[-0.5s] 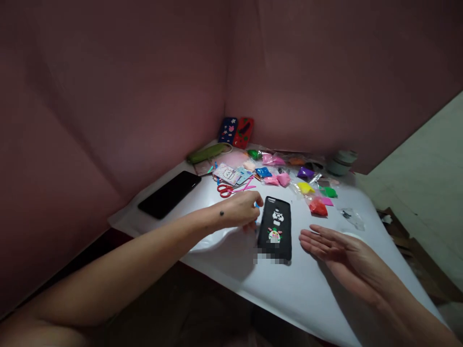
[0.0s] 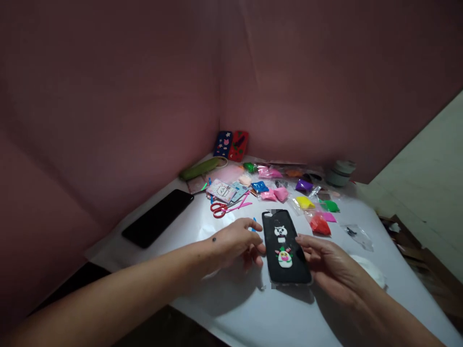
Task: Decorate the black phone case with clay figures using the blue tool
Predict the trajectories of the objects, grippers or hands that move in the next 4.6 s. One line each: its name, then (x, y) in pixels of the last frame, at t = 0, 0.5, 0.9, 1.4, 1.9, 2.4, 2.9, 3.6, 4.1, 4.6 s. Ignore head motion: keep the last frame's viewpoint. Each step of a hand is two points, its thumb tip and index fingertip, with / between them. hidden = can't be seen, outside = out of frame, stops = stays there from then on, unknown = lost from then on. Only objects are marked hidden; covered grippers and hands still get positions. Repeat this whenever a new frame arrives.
black phone case with clay figures: (283, 248) (289, 239) (295, 233) (296, 235) (292, 234) (291, 234) (291, 235) (289, 236) stops
blue plastic sculpting tool: (252, 231) (250, 240) (254, 237) (261, 280) (247, 312) (268, 216) (262, 209) (261, 213) (265, 215) (265, 217)
left hand: (271, 243)/(269, 240) (259, 238)/(259, 230) (255, 252)/(251, 251) (258, 301)/(270, 294) (267, 305)/(267, 301) (274, 204)/(267, 213) (263, 194)/(267, 205) (266, 195)/(268, 210) (271, 198)/(271, 211) (273, 201)/(270, 211)

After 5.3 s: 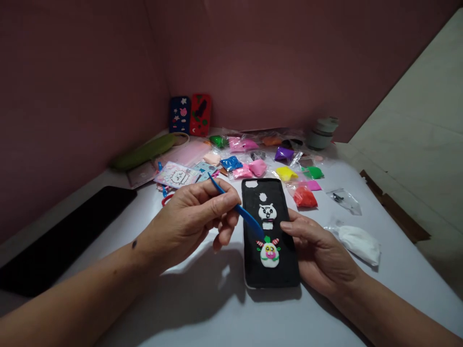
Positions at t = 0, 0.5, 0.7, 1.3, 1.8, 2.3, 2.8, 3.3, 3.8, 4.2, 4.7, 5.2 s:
blue plastic sculpting tool: (237, 207) (235, 211) (234, 209) (233, 205) (215, 204) (242, 225) (251, 236) (251, 236) stops
left hand: (240, 198)/(236, 207) (246, 213)/(237, 216) (244, 215)/(239, 213) (238, 206)/(241, 204) (227, 181)/(229, 208) (234, 232)/(241, 236) (234, 238)/(241, 248) (233, 239)/(237, 251) (235, 239)/(243, 252) (235, 239)/(242, 249) (235, 240)/(243, 248) (240, 240)/(245, 249)
right hand: (277, 225)/(266, 206) (280, 225)/(266, 206) (281, 225)/(265, 205) (282, 226)/(269, 208) (280, 225)/(268, 205) (278, 232)/(267, 206) (276, 236)/(264, 211) (275, 234)/(263, 210) (274, 234)/(261, 211) stops

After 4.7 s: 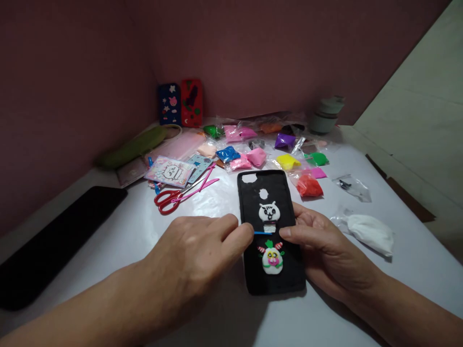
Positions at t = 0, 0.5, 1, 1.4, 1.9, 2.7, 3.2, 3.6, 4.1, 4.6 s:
left hand: (232, 240)/(242, 248) (237, 240)/(244, 250) (237, 242)/(246, 257) (237, 239)/(253, 243) (242, 242)/(252, 249) (241, 246)/(253, 246) (238, 243)/(257, 236) (240, 244)/(258, 234) (242, 251)/(261, 234) (241, 250)/(260, 234)
right hand: (277, 234)/(262, 207) (277, 235)/(261, 207) (279, 237)/(265, 210) (279, 236)/(268, 213) stops

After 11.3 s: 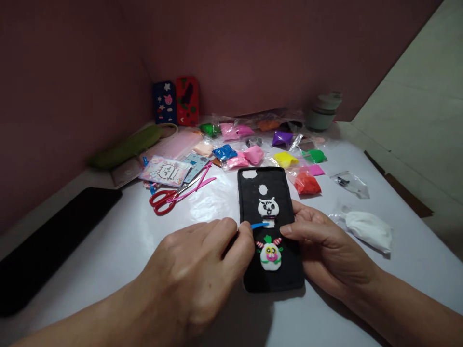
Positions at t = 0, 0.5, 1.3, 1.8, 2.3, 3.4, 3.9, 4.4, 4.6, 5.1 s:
left hand: (235, 252)/(255, 233) (241, 255)/(257, 236) (231, 240)/(250, 232) (232, 242)/(252, 230) (237, 245)/(255, 230) (244, 250)/(260, 232) (235, 246)/(256, 231) (235, 248)/(256, 232) (235, 248)/(256, 232) (235, 244)/(254, 230)

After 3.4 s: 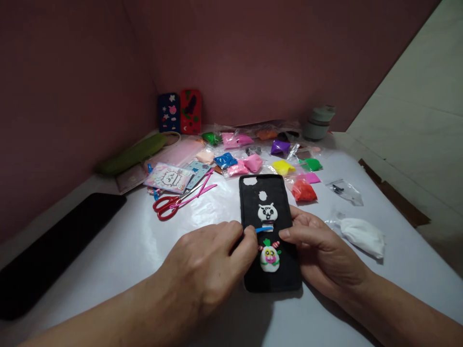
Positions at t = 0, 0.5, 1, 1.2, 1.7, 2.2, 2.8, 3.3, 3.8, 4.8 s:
left hand: (245, 253)/(260, 236) (237, 250)/(256, 236) stops

